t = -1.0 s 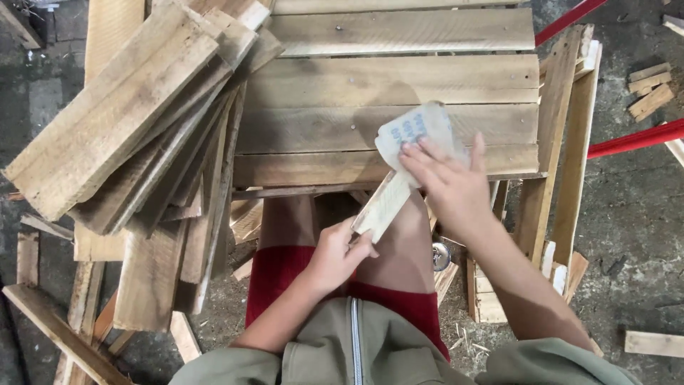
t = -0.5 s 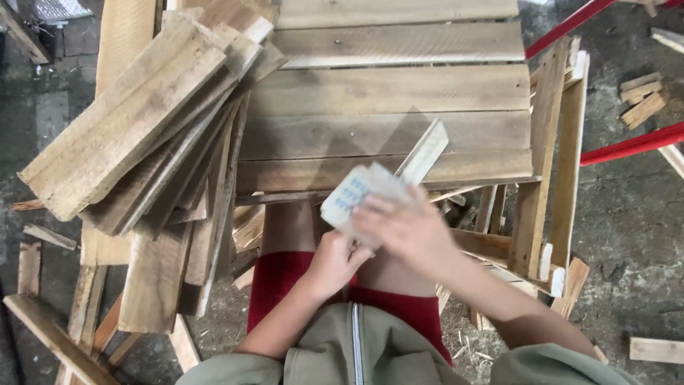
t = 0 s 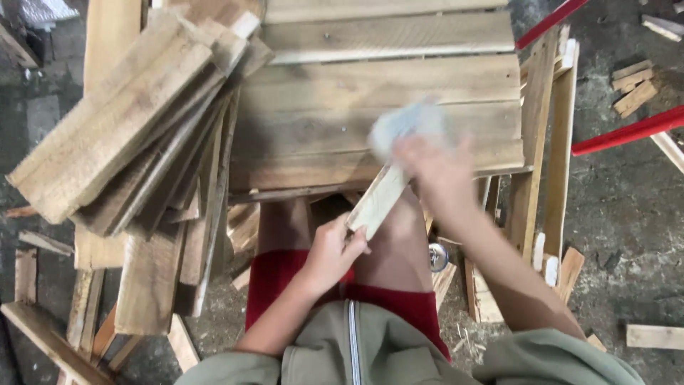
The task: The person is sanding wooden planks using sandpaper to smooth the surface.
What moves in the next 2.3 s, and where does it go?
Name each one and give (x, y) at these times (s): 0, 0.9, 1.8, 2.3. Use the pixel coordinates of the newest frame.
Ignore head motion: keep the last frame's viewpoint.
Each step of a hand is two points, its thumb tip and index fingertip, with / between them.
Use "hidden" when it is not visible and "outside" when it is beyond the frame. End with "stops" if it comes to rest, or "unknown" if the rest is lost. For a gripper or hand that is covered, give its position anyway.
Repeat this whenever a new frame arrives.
short pale wooden plank: (392, 179) (392, 172) (391, 180) (355, 165)
folded sandpaper with blue print: (407, 130) (417, 130) (386, 183) (437, 176)
left hand: (362, 231)/(363, 222) (354, 223)/(358, 211) (357, 224)/(360, 213) (326, 214)/(328, 205)
right hand: (417, 167)/(392, 151) (432, 165)/(403, 151) (405, 201)/(391, 185) (457, 201)/(431, 193)

